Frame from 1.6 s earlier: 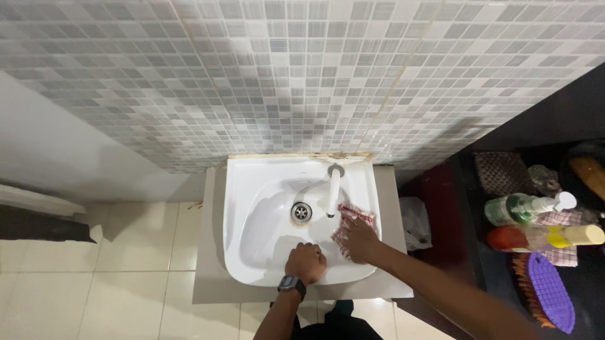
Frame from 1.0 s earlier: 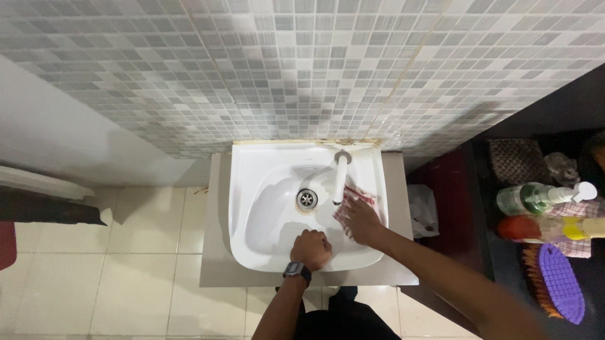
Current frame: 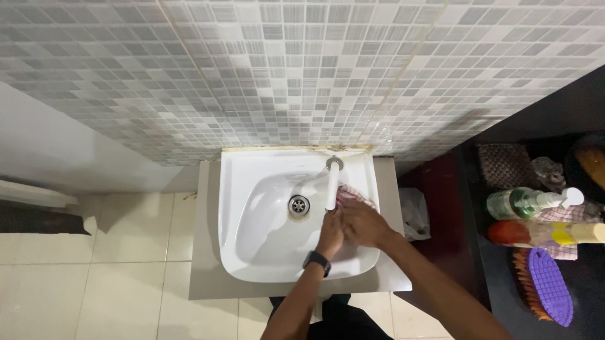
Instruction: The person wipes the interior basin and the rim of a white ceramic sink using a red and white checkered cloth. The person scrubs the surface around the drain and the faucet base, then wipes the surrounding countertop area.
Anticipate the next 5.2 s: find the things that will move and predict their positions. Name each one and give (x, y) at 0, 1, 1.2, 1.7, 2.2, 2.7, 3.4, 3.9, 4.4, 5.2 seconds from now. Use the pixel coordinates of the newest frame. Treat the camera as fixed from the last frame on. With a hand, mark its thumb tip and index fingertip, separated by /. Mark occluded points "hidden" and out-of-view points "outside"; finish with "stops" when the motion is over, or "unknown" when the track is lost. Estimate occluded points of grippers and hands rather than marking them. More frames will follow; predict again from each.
red and white checkered cloth: (352, 204) (332, 196) (336, 201) (337, 201) (334, 199) (332, 198) (327, 191) (327, 188) (311, 176) (310, 176)
left hand: (340, 209)/(347, 210) (349, 196)/(344, 186) (350, 203)/(343, 193) (352, 205)/(340, 188) (348, 200)/(342, 187) (348, 204)/(345, 185) (349, 200)/(346, 184) (354, 207)/(348, 181) (332, 190)/(322, 167) (323, 192)/(326, 174)
right hand: (349, 228)/(346, 224) (347, 183)/(349, 163) stops

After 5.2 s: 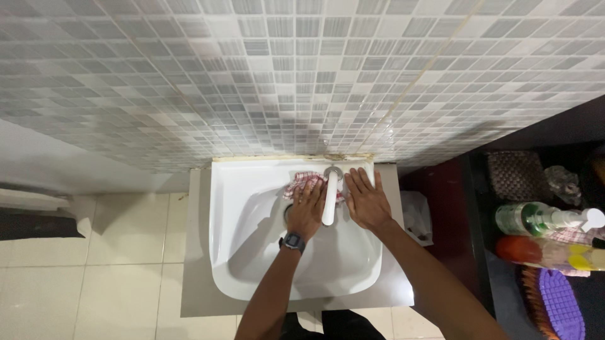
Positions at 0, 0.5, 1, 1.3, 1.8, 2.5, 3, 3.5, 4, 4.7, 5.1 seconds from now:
red and white checkered cloth: (308, 188) (318, 199) (321, 202) (318, 204) (323, 209) (319, 204) (322, 207) (318, 214) (313, 212) (328, 222) (331, 209)
left hand: (322, 204)/(325, 185) (335, 212)/(327, 191) (339, 208)/(339, 201) (335, 214)/(324, 195) (341, 213)/(323, 203) (338, 210)/(336, 201) (344, 216)/(332, 200) (339, 229)/(332, 206) (337, 222)/(320, 199) (347, 227)/(345, 227) (347, 215)/(346, 204)

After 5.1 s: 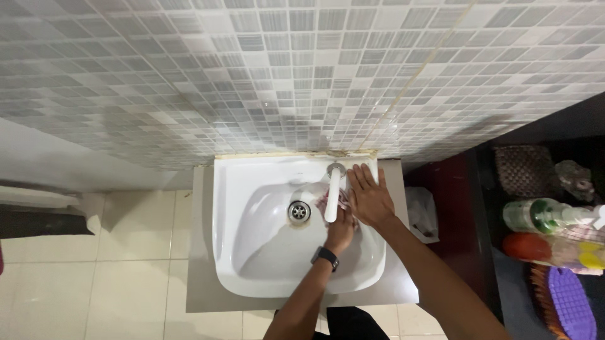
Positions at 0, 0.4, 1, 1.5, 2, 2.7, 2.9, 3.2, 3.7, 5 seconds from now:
red and white checkered cloth: (334, 207) (329, 199) (320, 194) (319, 192) (318, 189) (303, 184) (312, 184) (305, 179) stops
left hand: (350, 213)/(350, 202) (344, 201)/(345, 196) (337, 209)/(331, 188) (335, 207)/(333, 186) (332, 208)/(331, 185) (321, 199)/(315, 181) (326, 202)/(324, 181) (321, 198)/(319, 173) (318, 187)/(321, 167) (324, 187)/(323, 164)

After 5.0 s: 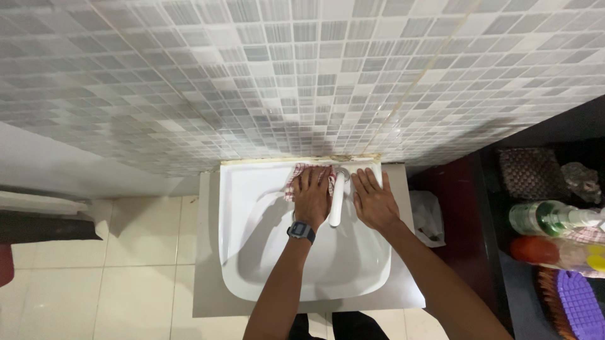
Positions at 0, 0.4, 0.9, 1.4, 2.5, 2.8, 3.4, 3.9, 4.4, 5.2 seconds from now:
red and white checkered cloth: (308, 182) (308, 182) (309, 182) (310, 184) (309, 183) (301, 184) (309, 182) (306, 187) (329, 204) (328, 199)
left hand: (328, 192)/(328, 168) (328, 192)/(328, 168) (330, 195)/(329, 171) (330, 198)/(328, 172) (328, 200)/(329, 174) (310, 200)/(315, 171) (328, 198)/(329, 171) (321, 206)/(325, 176) (347, 217)/(327, 191) (344, 211)/(328, 189)

